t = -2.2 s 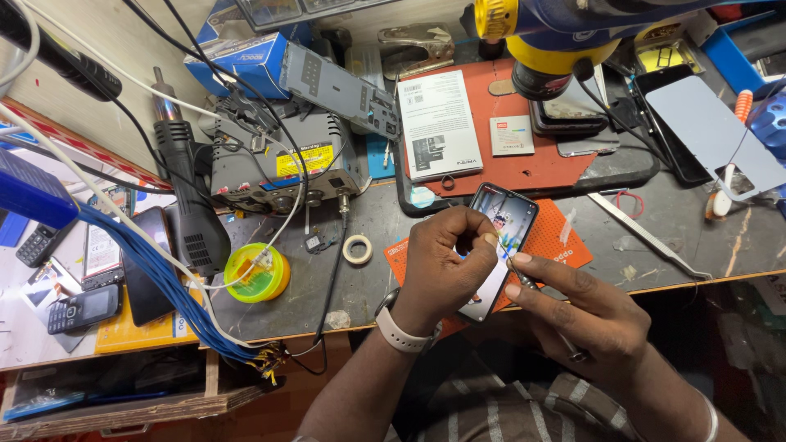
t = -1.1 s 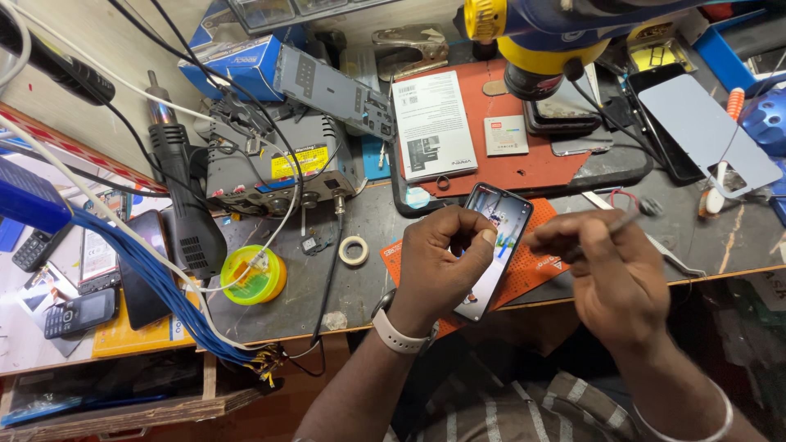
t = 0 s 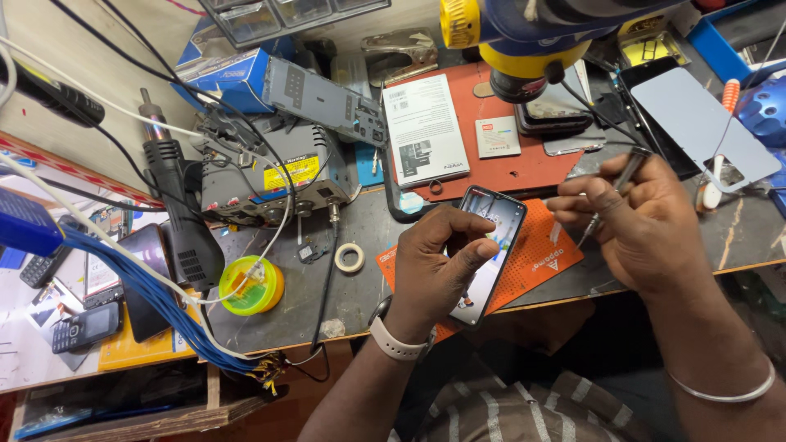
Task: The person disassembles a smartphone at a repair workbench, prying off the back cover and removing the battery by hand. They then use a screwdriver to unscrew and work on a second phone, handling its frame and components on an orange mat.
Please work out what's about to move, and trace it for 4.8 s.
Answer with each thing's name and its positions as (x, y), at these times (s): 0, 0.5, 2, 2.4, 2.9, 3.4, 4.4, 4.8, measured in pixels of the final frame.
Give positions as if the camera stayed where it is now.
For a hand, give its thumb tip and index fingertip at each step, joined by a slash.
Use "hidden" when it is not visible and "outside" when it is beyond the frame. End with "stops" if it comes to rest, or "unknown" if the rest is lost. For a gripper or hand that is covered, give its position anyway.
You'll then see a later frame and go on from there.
silver precision screwdriver: (610, 196) (611, 170) (540, 240) (556, 230) (580, 208) (580, 250) (567, 266) (573, 252)
left hand: (495, 249)/(488, 233) (492, 247)/(488, 233) (502, 239)/(480, 232) (504, 238)/(482, 230) (488, 226)/(477, 228) (488, 292)/(452, 253) (496, 316)/(462, 274) (488, 287)/(470, 260)
right hand: (613, 173)/(602, 169) (613, 166)/(582, 150) (516, 248)/(516, 236) (520, 252)/(522, 246) (562, 214)/(548, 227) (557, 258)/(547, 249) (543, 280)/(534, 267) (553, 264)/(544, 249)

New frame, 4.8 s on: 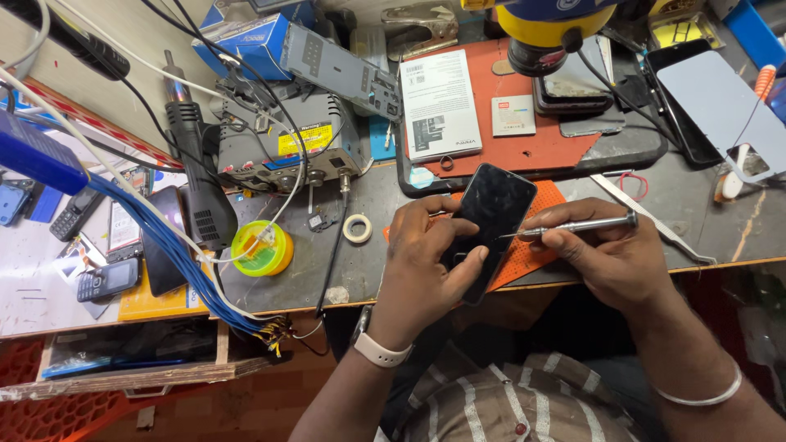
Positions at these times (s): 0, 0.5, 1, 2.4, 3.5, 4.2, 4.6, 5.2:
black-screen smartphone: (484, 231) (490, 225) (493, 235) (465, 209) (494, 243) (480, 220) stops
silver precision screwdriver: (572, 227) (592, 203) (614, 196) (614, 192) (617, 167) (550, 183) stops
left hand: (484, 254)/(469, 228) (506, 260)/(455, 188) (492, 272)/(447, 208) (451, 229)/(443, 223) (465, 243)/(465, 239) (448, 232)/(455, 216) stops
right hand: (552, 237)/(544, 224) (582, 205)/(567, 202) (607, 196)/(586, 195) (616, 187)/(594, 187) (626, 161)/(598, 172) (551, 181)/(537, 197) stops

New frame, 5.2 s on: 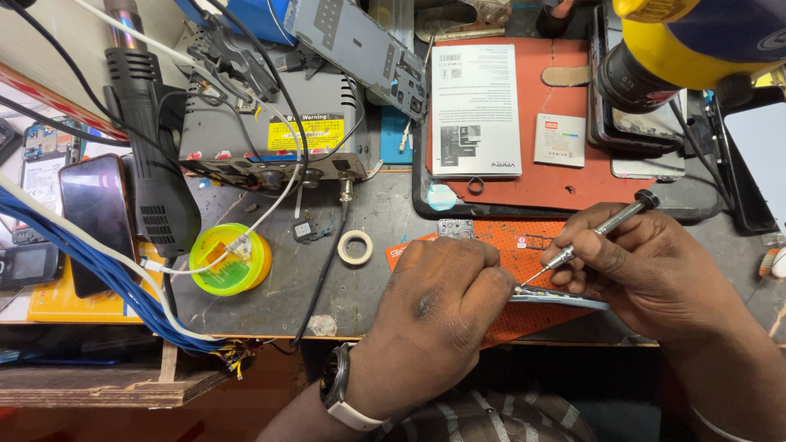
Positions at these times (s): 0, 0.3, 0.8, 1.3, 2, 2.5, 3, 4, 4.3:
silver precision screwdriver: (589, 239) (607, 246) (603, 253) (605, 252) (611, 263) (613, 264) (611, 259) (620, 279) (620, 291)
right hand: (589, 236)/(567, 247) (596, 255)/(574, 256) (588, 269)/(568, 262) (594, 268)/(572, 258) (593, 280)/(580, 267) (592, 282)/(578, 265) (593, 274)/(576, 259) (598, 301)/(590, 284) (603, 312)/(595, 298)

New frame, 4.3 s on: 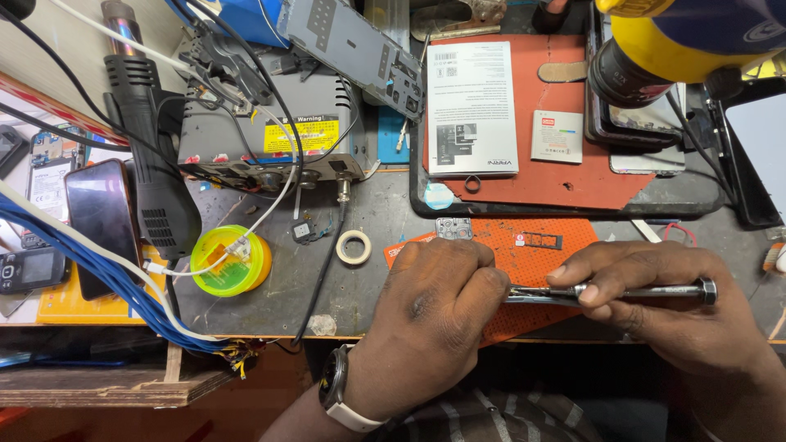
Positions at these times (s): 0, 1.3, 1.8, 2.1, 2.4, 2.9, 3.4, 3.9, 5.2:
black-screen smartphone: (519, 297) (515, 291) (514, 285) (515, 285) (513, 288) (512, 301) (525, 307) (522, 320) (494, 314)
silver precision screwdriver: (618, 292) (614, 297) (613, 290) (611, 289) (609, 291) (604, 302) (599, 259) (718, 217) (536, 313)
left hand: (478, 299)/(496, 288) (477, 293)/(491, 285) (500, 297)/(494, 280) (501, 295)/(499, 275) (505, 299)/(500, 279) (503, 312)/(487, 305) (506, 312)/(491, 307) (503, 325)/(487, 319) (472, 328)/(472, 310)
right hand: (601, 312)/(593, 299) (598, 324)/(589, 310) (600, 312)/(589, 301) (600, 314)/(588, 305) (599, 316)/(587, 305) (594, 322)/(581, 315) (600, 273)/(586, 261) (744, 228)/(737, 227) (511, 324)/(520, 311)

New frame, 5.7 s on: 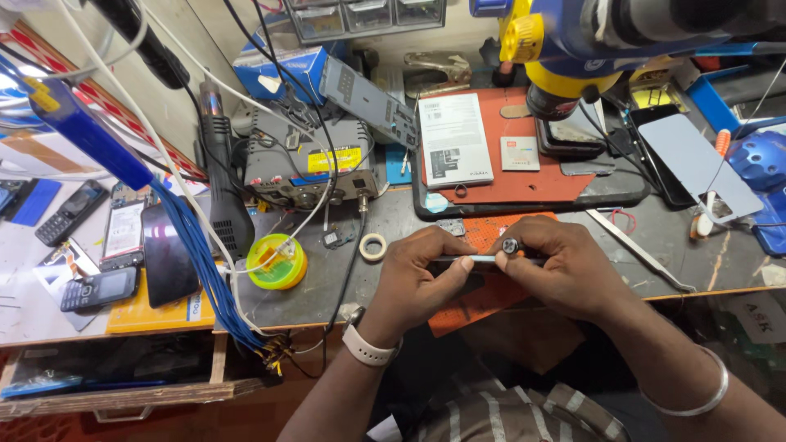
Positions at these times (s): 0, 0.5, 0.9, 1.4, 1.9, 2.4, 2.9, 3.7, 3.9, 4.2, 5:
black-screen smartphone: (484, 259) (482, 260) (481, 264) (494, 270) (511, 278) (512, 279) (502, 269) (498, 252) (501, 252) (501, 245) (492, 252)
silver precision screwdriver: (515, 248) (515, 242) (516, 245) (538, 274) (544, 302) (539, 313) (527, 293) (525, 279) (528, 270) (522, 263) (517, 315)
left hand: (468, 263)/(468, 255) (468, 262)/(466, 256) (467, 269)/(467, 260) (474, 279)/(474, 263) (487, 293)/(492, 275) (494, 299)/(496, 283) (480, 296)/(485, 277) (478, 278)/(488, 256) (483, 269)/(487, 250) (482, 254)/(486, 241) (481, 281)/(480, 279)
right hand: (502, 261)/(502, 257) (498, 254)/(501, 261) (498, 259)/(502, 262) (525, 282)/(537, 264) (538, 301)/(542, 283) (541, 304)/(542, 293) (534, 288)/(534, 276) (530, 273)/(530, 253) (526, 268)/(530, 251) (521, 266)/(527, 249) (507, 287)/(523, 287)

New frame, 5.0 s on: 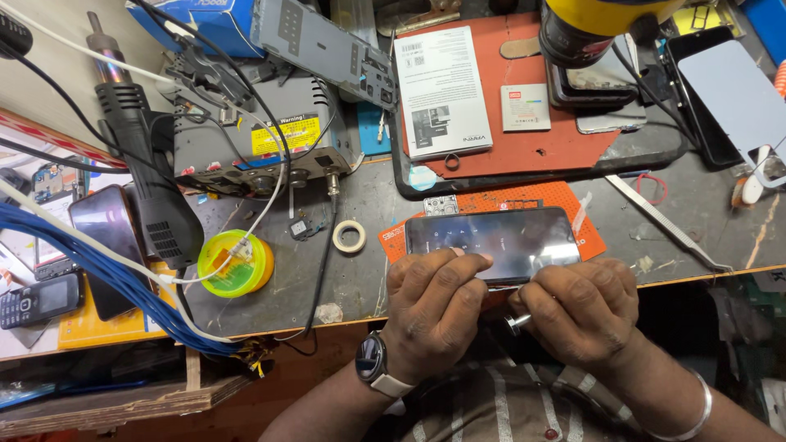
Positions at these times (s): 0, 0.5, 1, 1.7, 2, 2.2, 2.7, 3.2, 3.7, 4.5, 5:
black-screen smartphone: (493, 247) (493, 247) (496, 244) (494, 240) (487, 237) (486, 236) (489, 239) (490, 238) (492, 242) (500, 240) (506, 238)
silver precision screwdriver: (522, 320) (521, 310) (518, 308) (516, 307) (511, 308) (517, 304) (531, 286) (533, 280) (656, 311) (591, 292) (605, 266)
left hand: (479, 286)/(478, 286) (474, 276)/(477, 278) (476, 276)/(482, 276) (482, 271)/(489, 275) (469, 276)/(479, 276) (466, 279)/(477, 277) (467, 280)/(478, 282) (470, 279)/(477, 280) (467, 284)/(478, 284) (477, 283)/(484, 280) (482, 280)/(491, 276)
right hand: (510, 287)/(530, 287) (512, 280)/(530, 280) (512, 274)/(519, 274) (510, 275)/(518, 274) (512, 278)/(509, 273) (503, 278)/(512, 274) (509, 277)/(522, 259) (508, 274)/(524, 257) (642, 304)/(615, 276) (600, 302)/(577, 284) (621, 274)/(604, 259)

